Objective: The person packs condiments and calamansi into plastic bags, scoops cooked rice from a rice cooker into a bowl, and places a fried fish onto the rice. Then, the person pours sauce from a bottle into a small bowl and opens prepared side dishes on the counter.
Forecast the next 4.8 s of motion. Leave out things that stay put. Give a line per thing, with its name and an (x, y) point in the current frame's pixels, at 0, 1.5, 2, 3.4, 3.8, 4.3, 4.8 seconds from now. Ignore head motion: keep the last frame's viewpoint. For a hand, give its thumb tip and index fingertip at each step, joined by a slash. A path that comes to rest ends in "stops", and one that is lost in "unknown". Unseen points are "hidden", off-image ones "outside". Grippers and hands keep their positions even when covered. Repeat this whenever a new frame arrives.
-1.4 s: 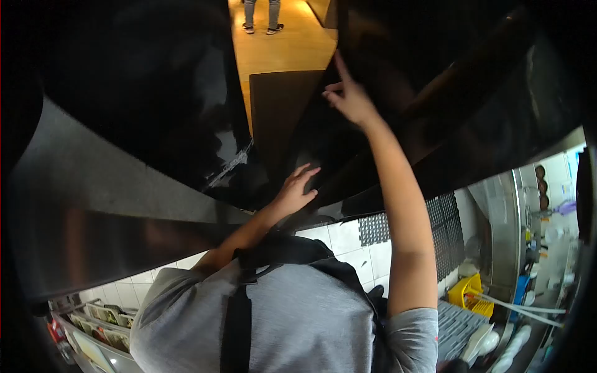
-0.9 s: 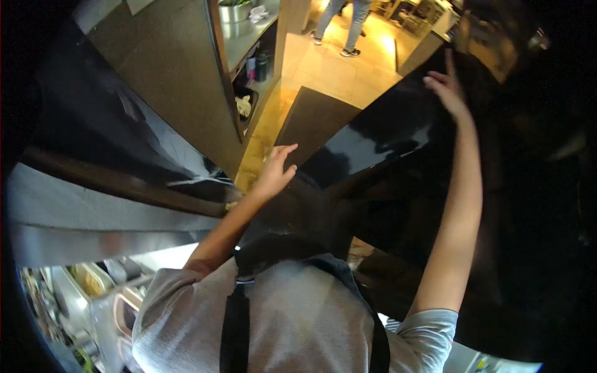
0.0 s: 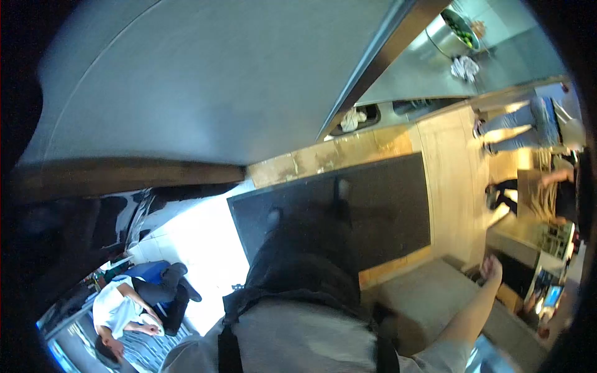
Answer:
metal spoon: hidden hidden hidden (110, 253) (94, 208) (104, 126) (92, 88)
left hand: (236, 297)/(235, 292) (292, 339)/(291, 344) (278, 329)/(276, 334) (201, 304)/(206, 309) (129, 249)/(134, 258) (103, 178)/(106, 172) (93, 118)/(98, 121)
right hand: (491, 256)/(488, 258) (358, 87)/(359, 85) (341, 121)/(341, 118) (114, 255)/(119, 255) (96, 216)/(102, 217) (104, 137)/(107, 139) (92, 93)/(95, 95)

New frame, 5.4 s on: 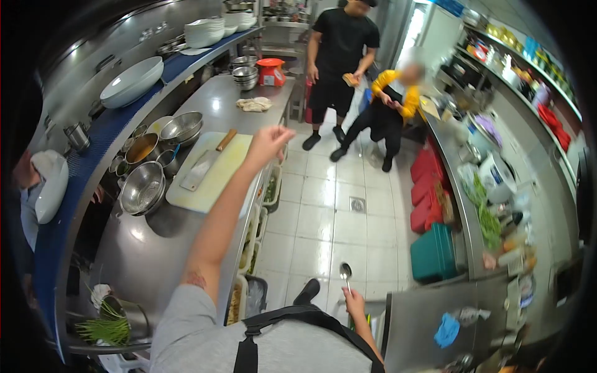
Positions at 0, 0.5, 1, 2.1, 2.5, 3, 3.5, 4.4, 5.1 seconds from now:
metal spoon: (347, 278) (349, 218) (330, 186) (433, 208) (416, 182) (433, 156) (450, 152) stops
white square bowl: (203, 25) (203, 25) (208, 18) (423, 158) (429, 155) (442, 138) (450, 140) stops
left hand: (291, 132)/(289, 142) (220, 22)/(215, 19) (201, 23)/(199, 12) (424, 164)/(422, 162) (426, 161)/(429, 161) (436, 139)/(440, 140) (446, 140)/(449, 142) (461, 124)/(462, 120) (479, 105)/(479, 106)
right hand: (344, 289)/(342, 289) (350, 215)/(349, 216) (335, 172)/(333, 173) (443, 192)/(440, 190) (436, 165)/(432, 161) (446, 141)/(446, 142) (479, 145)/(479, 144) (478, 155)/(480, 151) (477, 150)/(479, 153)

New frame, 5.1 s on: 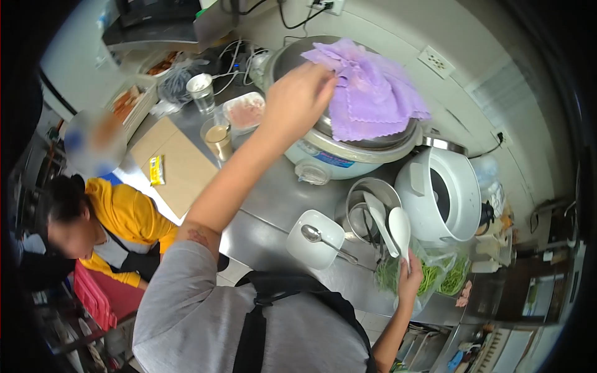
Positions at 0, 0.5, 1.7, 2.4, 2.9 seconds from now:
white plastic rice paddle: (401, 233) (434, 193) (374, 132) (347, 141) (341, 128)
steel rice cooker lid: (345, 93) (351, 101) (358, 74) (359, 79) (359, 70)
purple cloth: (368, 90) (371, 83) (382, 54) (382, 56) (379, 45)
left hand: (333, 86)/(330, 80) (362, 63)/(373, 62) (366, 33)/(371, 30) (365, 37)/(372, 34) (363, 30)/(369, 25)
right hand: (405, 260)/(410, 250) (443, 213)/(446, 203) (395, 132)/(396, 132) (365, 138)/(364, 141) (360, 120)/(358, 125)

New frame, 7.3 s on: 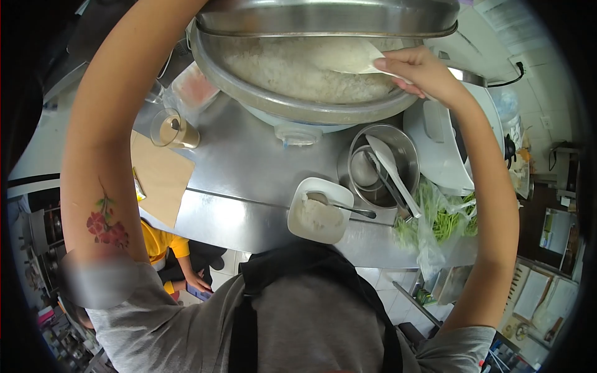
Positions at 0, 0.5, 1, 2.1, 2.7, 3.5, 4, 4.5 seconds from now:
white plastic rice paddle: hidden hidden (333, 219) (412, 168) hidden hidden hidden hidden
steel rice cooker lid: hidden hidden (329, 68) (329, 41) hidden hidden hidden hidden

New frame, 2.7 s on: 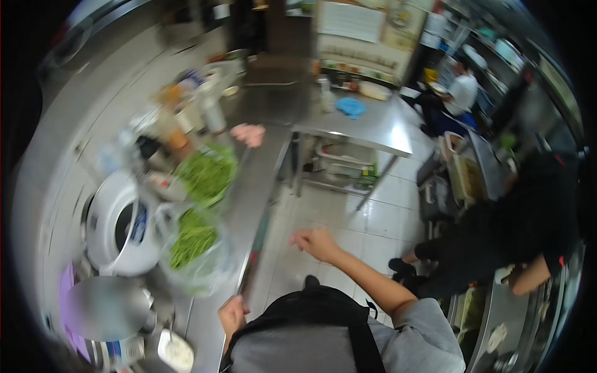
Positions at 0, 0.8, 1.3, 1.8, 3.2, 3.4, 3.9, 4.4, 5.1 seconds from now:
left hand: (238, 299)/(244, 306) (410, 154)/(409, 157) (429, 137)/(427, 137) (421, 113)/(416, 119) (488, 99)/(489, 100) (491, 102)/(492, 103) (492, 81)/(493, 80) stops
right hand: (290, 242)/(296, 246) (430, 141)/(430, 146) (462, 134)/(462, 135) (449, 115)/(448, 114) (476, 139)/(475, 140) (480, 146)/(479, 148) (494, 139)/(493, 140) (493, 146)/(492, 148) (492, 148)/(491, 150)

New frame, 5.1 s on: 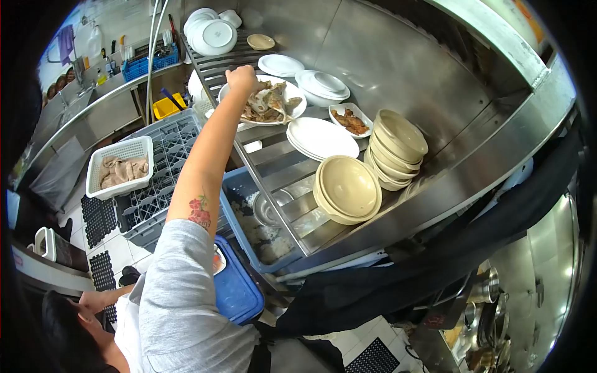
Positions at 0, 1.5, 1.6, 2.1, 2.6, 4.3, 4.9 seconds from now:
fried fish: (273, 98) (268, 97) (265, 99) (263, 91) (239, 51) hidden hidden
left hand: (260, 90)/(251, 80) (261, 109)/(252, 98) (258, 102)/(249, 98) (266, 82)/(260, 90) (224, 66)/(230, 60) unknown

